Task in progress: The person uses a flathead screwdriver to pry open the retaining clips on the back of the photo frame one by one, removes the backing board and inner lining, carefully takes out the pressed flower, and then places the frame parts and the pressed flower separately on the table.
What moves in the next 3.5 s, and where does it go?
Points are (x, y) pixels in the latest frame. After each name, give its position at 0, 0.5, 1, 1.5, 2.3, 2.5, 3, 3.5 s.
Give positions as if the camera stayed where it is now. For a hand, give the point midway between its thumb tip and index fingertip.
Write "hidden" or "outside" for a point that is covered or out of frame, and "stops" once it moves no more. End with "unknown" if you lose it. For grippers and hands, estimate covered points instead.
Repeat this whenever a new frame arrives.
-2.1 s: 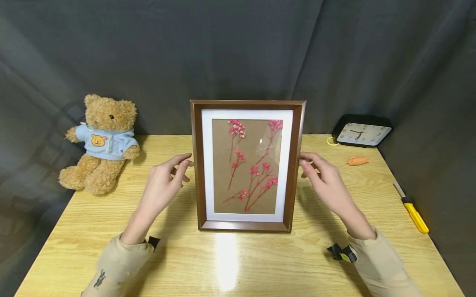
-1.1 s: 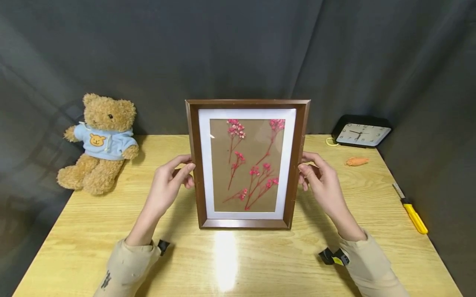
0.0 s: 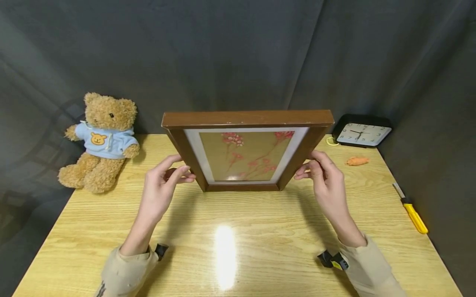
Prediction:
brown wooden photo frame with kickstand: (245, 158) (245, 162) (244, 177) (243, 181) (245, 190) (245, 190) (245, 193) (246, 195)
left hand: (189, 164) (188, 167) (192, 174) (196, 173) (206, 187) (206, 187) (208, 193) (206, 197)
right hand: (310, 157) (315, 162) (308, 167) (293, 183) (289, 193) (289, 193) (289, 195) (290, 197)

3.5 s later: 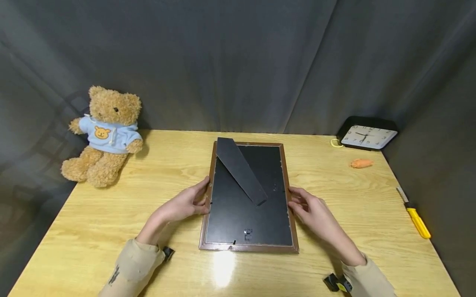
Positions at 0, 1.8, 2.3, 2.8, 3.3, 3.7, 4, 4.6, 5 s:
yellow-handled flathead screwdriver: (413, 214) (412, 215) (413, 216) (405, 214) (392, 204) (373, 194) (360, 188) (330, 185) (303, 188)
right hand: (293, 197) (434, 233) (432, 237) (427, 236) (417, 223) (398, 211) (386, 203) (355, 196) (328, 195)

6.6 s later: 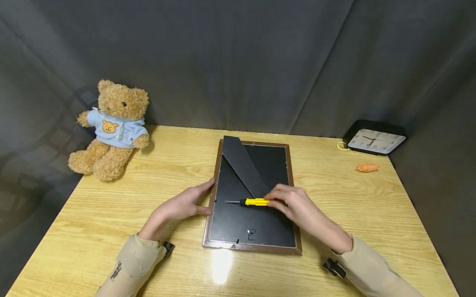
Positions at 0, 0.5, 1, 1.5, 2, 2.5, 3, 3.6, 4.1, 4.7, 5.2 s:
yellow-handled flathead screwdriver: (250, 202) (242, 202) (241, 200) (240, 199) (239, 198) (239, 199) (234, 195) (222, 191) (215, 187) (209, 187) (215, 188)
right hand: (268, 205) (259, 205) (259, 201) (258, 200) (257, 201) (257, 202) (248, 195) (225, 187) (213, 180) (201, 179) (210, 180)

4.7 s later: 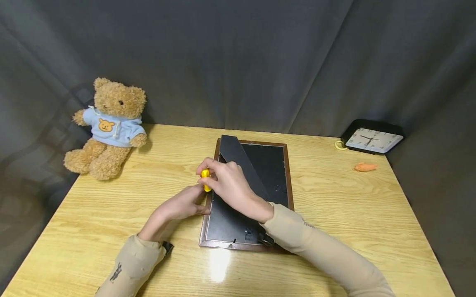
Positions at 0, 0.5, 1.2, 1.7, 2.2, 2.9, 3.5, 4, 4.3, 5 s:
yellow-handled flathead screwdriver: (207, 186) (213, 187) (234, 183) (270, 194) (309, 204) (306, 227) (306, 226) (320, 213) (325, 205) (330, 193)
left hand: (214, 197) (216, 196) (213, 196) (211, 186) (213, 158) (218, 152) (219, 152) (207, 161) (202, 164) (198, 181)
right hand: (199, 179) (209, 180) (246, 181) (289, 207) (309, 216) (297, 252) (301, 248) (315, 232) (319, 222) (323, 204)

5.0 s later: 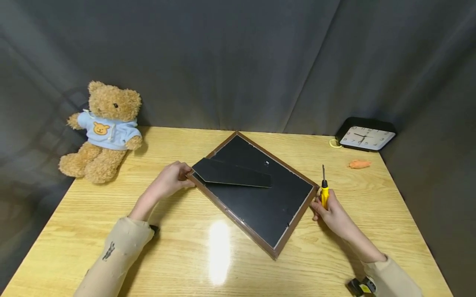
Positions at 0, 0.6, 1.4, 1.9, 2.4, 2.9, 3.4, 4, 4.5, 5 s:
yellow-handled flathead screwdriver: (325, 191) (324, 179) (318, 165) (306, 164) (251, 185) (260, 175) (290, 159) (288, 162) (289, 164) (271, 175)
left hand: (195, 182) (188, 201) (197, 207) (197, 187) stops
right hand: (319, 201) (319, 187) (316, 175) (301, 174) (247, 198) (252, 185) (275, 164) (276, 165) (277, 169) (261, 183)

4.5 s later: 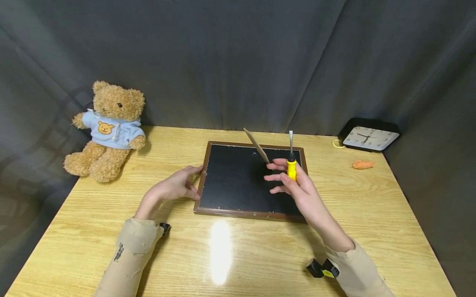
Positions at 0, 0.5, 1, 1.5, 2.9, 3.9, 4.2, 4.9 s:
yellow-handled flathead screwdriver: (292, 163) (274, 175) (250, 187) (261, 177) (288, 162) (234, 179) (230, 173) (223, 173)
right hand: (280, 169) (264, 182) (245, 198) (254, 184) (279, 164) (243, 178) (235, 167) (222, 158)

